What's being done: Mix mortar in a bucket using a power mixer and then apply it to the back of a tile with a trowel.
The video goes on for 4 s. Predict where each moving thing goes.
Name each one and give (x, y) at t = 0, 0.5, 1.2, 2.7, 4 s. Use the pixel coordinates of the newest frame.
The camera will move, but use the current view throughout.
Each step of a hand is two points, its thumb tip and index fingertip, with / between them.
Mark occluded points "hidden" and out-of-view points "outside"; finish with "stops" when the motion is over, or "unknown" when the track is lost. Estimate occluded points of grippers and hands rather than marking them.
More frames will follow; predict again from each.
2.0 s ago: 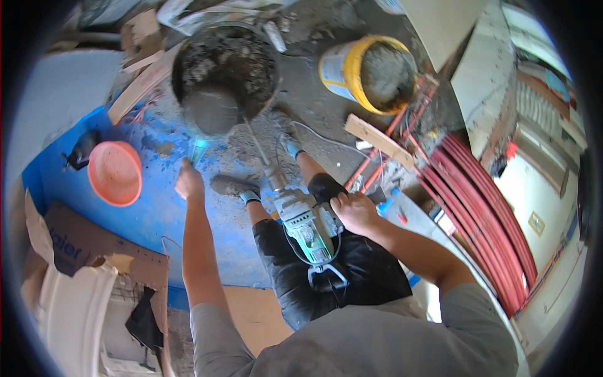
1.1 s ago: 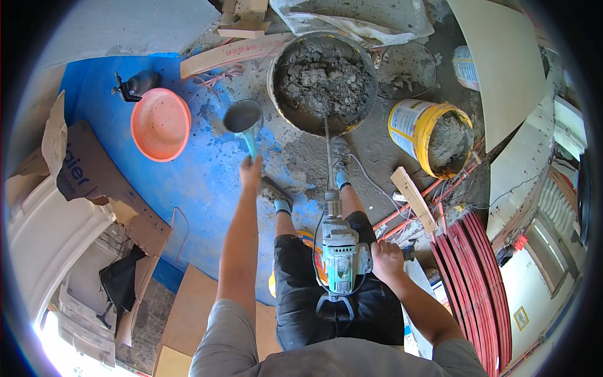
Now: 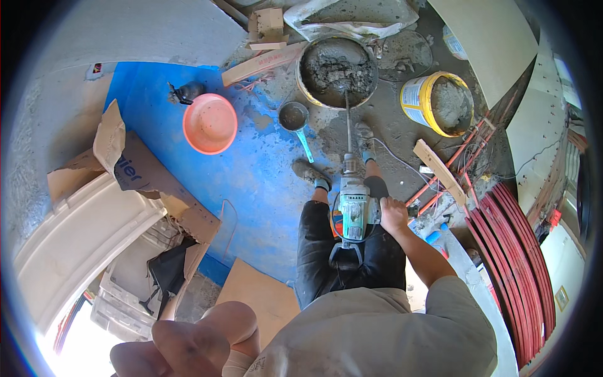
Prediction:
green power mixer: (353, 205) (354, 207) (372, 157) (293, 155) (323, 152)
dark pump spray bottle: (188, 92) (188, 92) (188, 92) (181, 95) (275, 128)
left hand: (176, 317)/(195, 323) (360, 268)/(357, 260) (404, 227)/(385, 223) (182, 101)/(179, 112) (300, 84)/(294, 104)
right hand: (386, 211)/(386, 206) (390, 212)/(387, 204) (406, 143)/(400, 135) (331, 148)/(326, 132) (361, 162)/(366, 142)

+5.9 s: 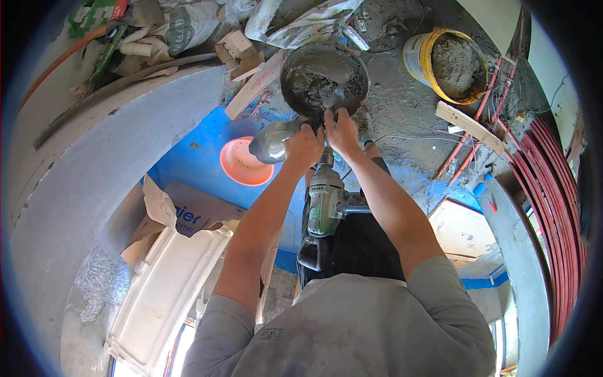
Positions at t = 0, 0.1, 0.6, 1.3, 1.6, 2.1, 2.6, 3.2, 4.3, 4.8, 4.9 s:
dark pump spray bottle: (276, 141) (278, 141) (268, 138) (280, 123) (269, 125) (274, 128) (291, 127) (303, 146) (288, 154) (294, 153) (295, 151)
left hand: (322, 131)/(307, 135) (322, 132)/(309, 137) (303, 130)/(290, 134) (314, 118)/(301, 122) (308, 122)/(292, 125) (307, 124)/(294, 128) (310, 125)/(304, 125) (308, 129)/(308, 137) (302, 144)/(296, 148) (301, 139)/(298, 142) (302, 137)/(299, 140)
right hand: (327, 112)/(337, 118) (331, 115)/(339, 121) (340, 101)/(348, 102) (354, 95)/(360, 98) (340, 100)/(345, 103) (341, 110)/(354, 95) (381, 167)/(384, 165) (381, 167)/(381, 171) stops

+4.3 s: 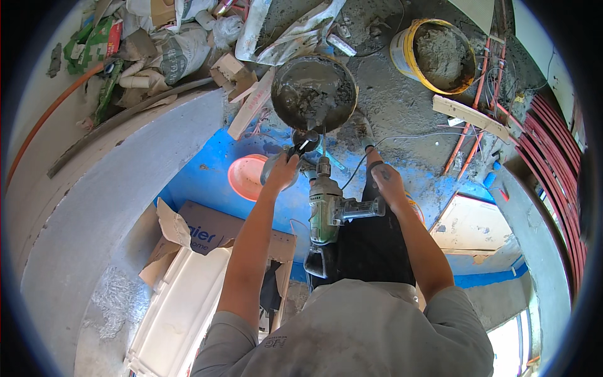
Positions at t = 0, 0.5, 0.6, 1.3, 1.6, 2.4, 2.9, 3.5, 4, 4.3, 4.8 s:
green power mixer: (325, 210) (325, 210) (325, 210) (325, 210) (325, 210) (325, 210) (327, 209) (343, 210) (334, 208) (334, 203) (334, 200)
dark pump spray bottle: (279, 168) (285, 167) (285, 165) (284, 162) (284, 161) (286, 157) (278, 153) (251, 134) (259, 135) stops
left hand: (295, 156)/(291, 161) (295, 152)/(293, 155) (295, 150)/(294, 153) (297, 148)/(294, 152) (298, 147)/(294, 152) (299, 143)/(297, 148) (281, 167)/(272, 161) (256, 145)/(254, 145) (320, 270)/(311, 257) (331, 272)/(323, 264) (328, 272)/(326, 265)
right hand: (373, 171)/(375, 174) (374, 173)/(376, 177) (375, 172)/(376, 175) (358, 178)/(362, 173) (356, 182)/(362, 175) (357, 182)/(363, 174) (346, 197)/(351, 183) (354, 217)/(347, 200) (357, 219)/(353, 201) (358, 216)/(354, 202) (359, 212)/(356, 201)

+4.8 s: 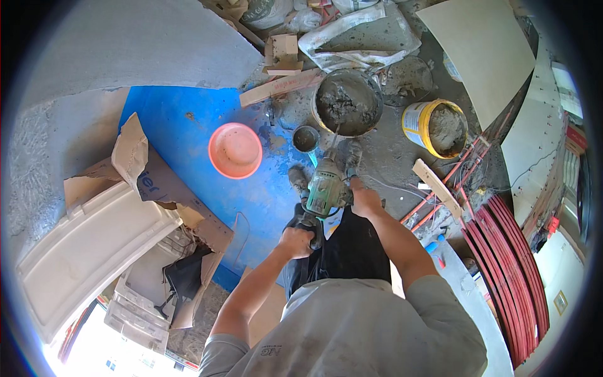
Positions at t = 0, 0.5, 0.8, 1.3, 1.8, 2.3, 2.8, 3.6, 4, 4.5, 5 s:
green power mixer: (326, 191) (336, 200) (338, 218) (345, 231) (383, 237) (395, 221) (390, 193) (403, 194) (390, 182) (408, 166) (415, 190)
left hand: (309, 251)/(307, 244) (328, 258)/(325, 253) (329, 273)/(327, 267) (338, 289)/(333, 282) (379, 301)/(369, 292) (417, 301)/(401, 289) (362, 174)/(360, 174) (376, 163)/(392, 169) (361, 154)/(382, 159) (385, 133)/(405, 142) (395, 157)/(411, 165)
right hand: (358, 202)/(358, 192) (366, 208)/(366, 200) (367, 224)/(367, 218) (373, 235)/(374, 228) (387, 240)/(391, 229) (393, 234)/(396, 216) (411, 217)/(411, 199) (433, 209)/(434, 200) (426, 195)/(424, 186) (437, 192)/(441, 178) (441, 208)/(445, 195)

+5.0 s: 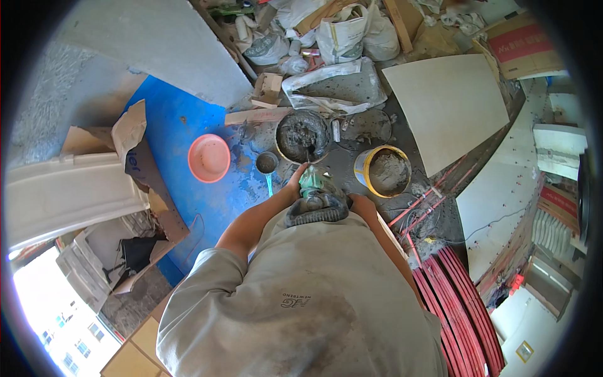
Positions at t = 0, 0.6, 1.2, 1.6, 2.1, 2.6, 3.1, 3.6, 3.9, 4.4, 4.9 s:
green power mixer: (316, 185) (311, 186) (307, 180) (291, 173) (307, 176) (303, 184) (306, 179) (319, 188) (315, 192) (300, 185) (294, 167)
left hand: (306, 162)/(319, 171) (299, 164)/(311, 171) (296, 159)/(309, 167) (276, 155)/(291, 158) (297, 155)/(310, 162) (286, 164)/(301, 170) (291, 158)/(305, 164) (308, 165)/(322, 174) (300, 171)/(314, 179) (282, 164)/(300, 170) (277, 145)/(292, 148)
right hand: (344, 209)/(350, 200) (344, 206)/(345, 198) (341, 197)/(344, 192) (327, 191)/(333, 179) (340, 200)/(346, 191) (336, 203)/(341, 193) (338, 198)/(344, 189) (351, 209)/(355, 202) (347, 210)/(354, 203) (337, 200)/(340, 192) (331, 182)/(335, 173)

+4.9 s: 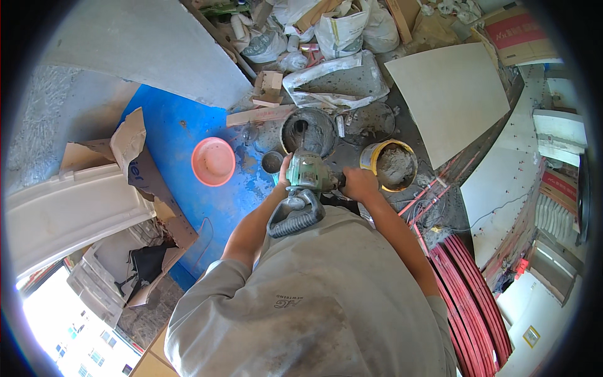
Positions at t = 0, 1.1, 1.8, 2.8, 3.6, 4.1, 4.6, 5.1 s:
green power mixer: (307, 173) (318, 197) (313, 176) (301, 165) (312, 212) (288, 190) (249, 176) (246, 178)
left hand: (287, 152)/(302, 153) (294, 179)/(308, 179) (298, 151)/(313, 158) (286, 141)/(303, 149) (312, 253)/(299, 254) (284, 221)/(269, 219) (222, 202)/(219, 198) (218, 206)/(215, 204)
right hand: (346, 188)/(349, 178) (356, 206)/(359, 199) (348, 196)/(353, 185) (329, 192)/(339, 181) (340, 215)/(340, 210) (314, 197)/(315, 196) (265, 197)/(269, 192) (260, 201)/(267, 195)

